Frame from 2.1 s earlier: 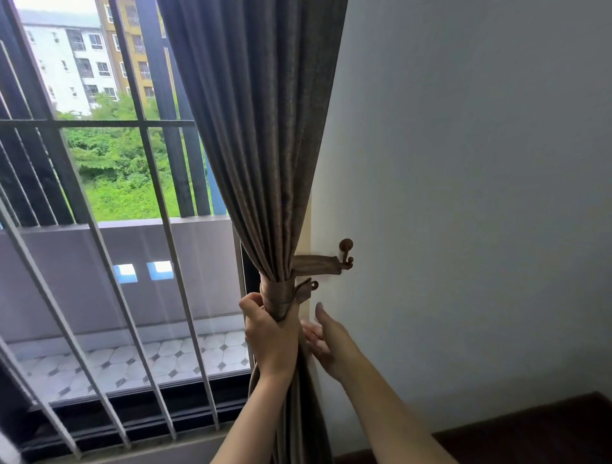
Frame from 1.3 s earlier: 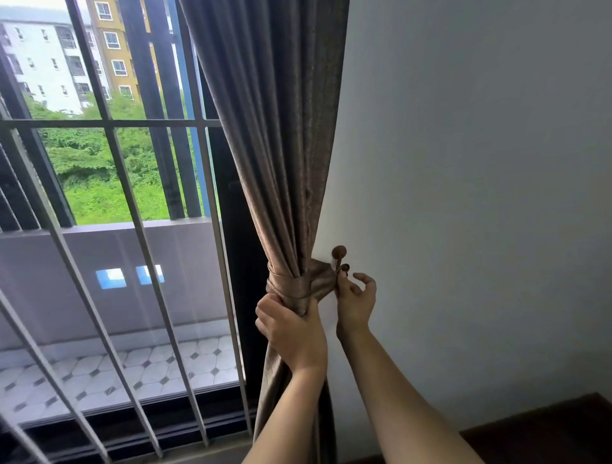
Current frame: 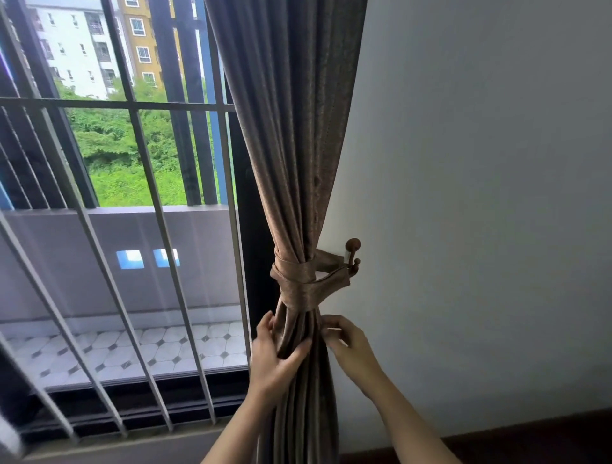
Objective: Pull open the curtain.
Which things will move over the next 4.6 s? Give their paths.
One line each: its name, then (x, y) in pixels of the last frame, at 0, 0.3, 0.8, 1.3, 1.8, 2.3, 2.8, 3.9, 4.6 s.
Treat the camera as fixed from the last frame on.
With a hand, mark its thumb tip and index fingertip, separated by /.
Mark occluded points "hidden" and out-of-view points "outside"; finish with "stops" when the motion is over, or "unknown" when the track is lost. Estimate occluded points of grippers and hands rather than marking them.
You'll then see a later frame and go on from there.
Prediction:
brown pleated curtain: (292, 196) (293, 200) (306, 197) (300, 206) (288, 197) (291, 188) (298, 197) (291, 208) (291, 212)
brown fabric tieback: (308, 283) (308, 283) (308, 283) (308, 283) (308, 283) (283, 293) (296, 305) (300, 285) (300, 285)
left hand: (312, 342)/(279, 311) (291, 357)/(295, 327) (291, 344)/(293, 333) (278, 359)/(270, 378) (252, 262)/(266, 246) (248, 276)/(267, 275) (261, 297)/(259, 293) (279, 340)/(275, 340) (260, 338)/(265, 338)
right hand: (324, 329)/(318, 321) (301, 335)/(307, 319) (312, 344)/(314, 344) (308, 352)/(309, 357) (323, 262)/(317, 248) (317, 283)/(298, 273) (320, 311)/(319, 287) (306, 334)/(313, 322) (321, 334)/(324, 342)

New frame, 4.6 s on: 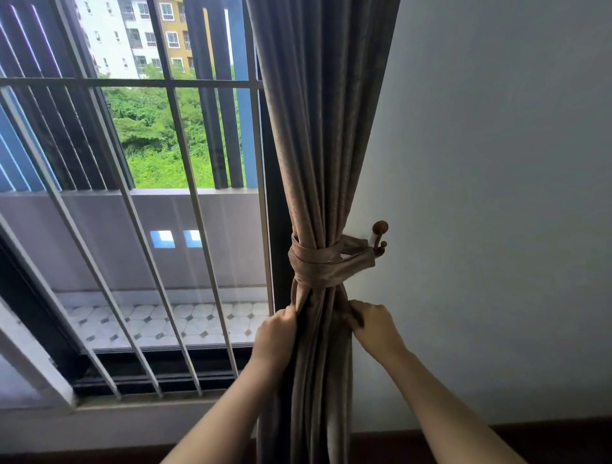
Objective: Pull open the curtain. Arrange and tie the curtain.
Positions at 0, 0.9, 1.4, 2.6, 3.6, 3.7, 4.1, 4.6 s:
brown pleated curtain: (318, 191) (319, 192) (324, 191) (325, 165) hidden hidden hidden hidden
left hand: (285, 314)/(290, 315) (301, 322)/(296, 325) (305, 328)/(299, 333) (218, 275)/(215, 277) outside outside outside unknown
right hand: (345, 313)/(347, 321) (312, 305)/(323, 312) (325, 320)/(339, 329) (250, 288)/(253, 277) outside outside outside outside

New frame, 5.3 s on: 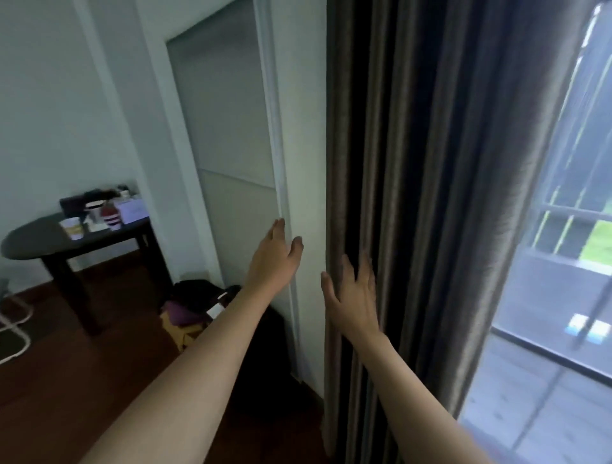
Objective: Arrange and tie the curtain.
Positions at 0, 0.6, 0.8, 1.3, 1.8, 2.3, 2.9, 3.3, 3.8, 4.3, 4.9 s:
brown pleated curtain: (426, 210) (433, 168) (446, 180) (475, 238) (480, 243) (443, 254) (454, 244) (463, 238) (453, 236) (466, 238) (452, 231)
left hand: (300, 229)/(280, 208) (350, 121)/(331, 106) (345, 147)/(347, 135) (343, 220)/(356, 206) (361, 230)/(376, 226) (354, 222)/(347, 229) (361, 222)/(345, 228) (375, 232)/(356, 235) (363, 222)/(353, 226) (370, 231)/(358, 236) (369, 228)/(359, 231)
right hand: (326, 266)/(349, 245) (352, 184)/(356, 154) (361, 223)/(360, 192) (357, 314)/(362, 283) (348, 322)/(352, 308) (374, 268)/(399, 256) (355, 287)/(361, 272) (345, 287)/(349, 285) (405, 242)/(402, 215) (370, 306)/(380, 284) (384, 254)/(394, 250)

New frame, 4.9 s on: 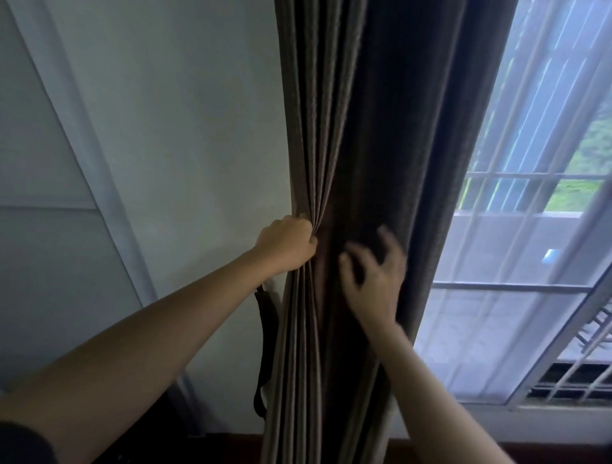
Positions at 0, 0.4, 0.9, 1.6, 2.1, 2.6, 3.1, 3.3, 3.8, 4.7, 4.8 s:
brown pleated curtain: (368, 210) (366, 211) (362, 215) (364, 214) (339, 213) (344, 209) (335, 209) (324, 205) (316, 201) (341, 208) (338, 210)
left hand: (313, 231)/(302, 237) (309, 233)/(301, 240) (313, 231)/(306, 244) (327, 228)/(311, 236) (332, 228)/(316, 234) (355, 238)/(331, 248) (329, 243)/(313, 249) (313, 252)/(304, 257) (298, 252)/(311, 239) (323, 245)/(317, 224) (323, 238)/(320, 219)
right hand: (346, 255)/(349, 247) (361, 259)/(347, 221) (309, 327)/(308, 291) (359, 264)/(361, 235) (357, 310)/(346, 272) (320, 321)/(316, 281) (330, 278)/(320, 275) (330, 252)/(347, 242) (318, 259)/(316, 246) (336, 262)/(334, 256) (335, 258)/(334, 253)

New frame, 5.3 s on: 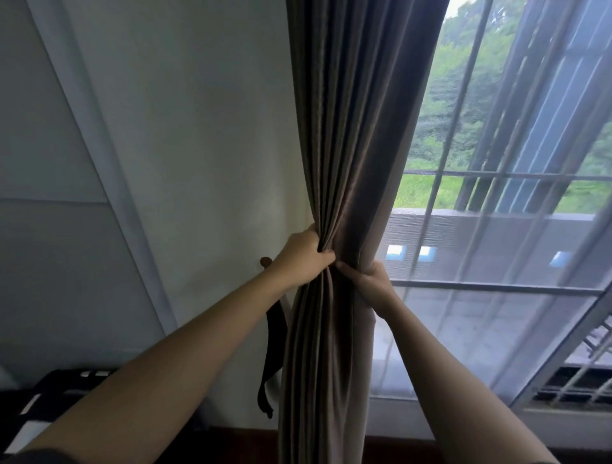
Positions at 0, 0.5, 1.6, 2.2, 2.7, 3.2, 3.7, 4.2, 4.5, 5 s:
brown pleated curtain: (346, 210) (350, 215) (357, 213) (353, 212) (346, 209) (300, 205) (228, 197) (198, 191) (206, 198) (306, 214)
brown fabric tieback: (274, 346) (274, 346) (274, 346) (274, 346) (274, 346) (275, 337) (276, 329) (272, 338) (280, 340) (360, 374)
left hand: (334, 249)/(332, 240) (330, 239)/(325, 225) (375, 246)/(344, 220) (368, 240)/(347, 231) (366, 237)/(337, 227) (300, 225)/(290, 229) (234, 210)/(224, 220) (205, 204)/(197, 211) (214, 208)/(205, 213) (314, 230)/(306, 244)
right hand: (340, 268)/(339, 261) (344, 286)/(343, 278) (311, 312)/(326, 271) (313, 290)/(336, 278) (316, 294)/(329, 275) (286, 295)/(285, 286) (275, 302)/(273, 305) (256, 313)/(261, 307) (266, 320)/(277, 305) (334, 345)/(352, 352)

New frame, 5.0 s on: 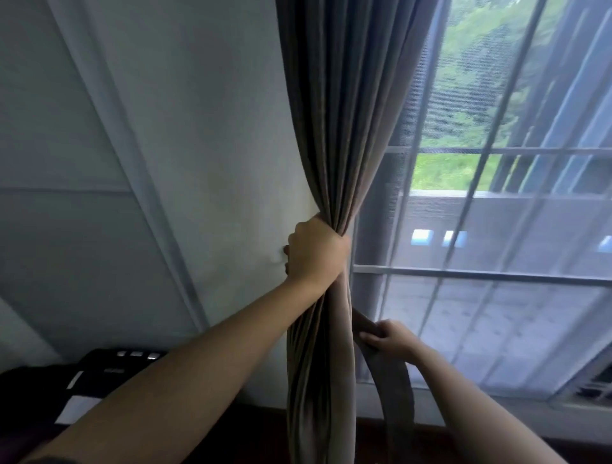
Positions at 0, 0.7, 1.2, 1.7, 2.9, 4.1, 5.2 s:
brown pleated curtain: (337, 201) (377, 204) (367, 206) (361, 212) (358, 208) (373, 212) (390, 212)
brown fabric tieback: (390, 368) (445, 306) (431, 308) (430, 306) (446, 312) (360, 309) (346, 317)
left hand: (345, 219)/(336, 235) (383, 240)/(374, 247) (372, 228)/(359, 240) (376, 248)/(356, 261) (372, 273)/(359, 281) (387, 241)/(368, 247) (420, 253)/(388, 242)
right hand: (363, 338)/(383, 346) (437, 299)/(440, 303) (423, 290)/(417, 297) (420, 286)/(408, 290) (446, 312)/(417, 303) (346, 334)/(369, 285) (365, 289)/(371, 291)

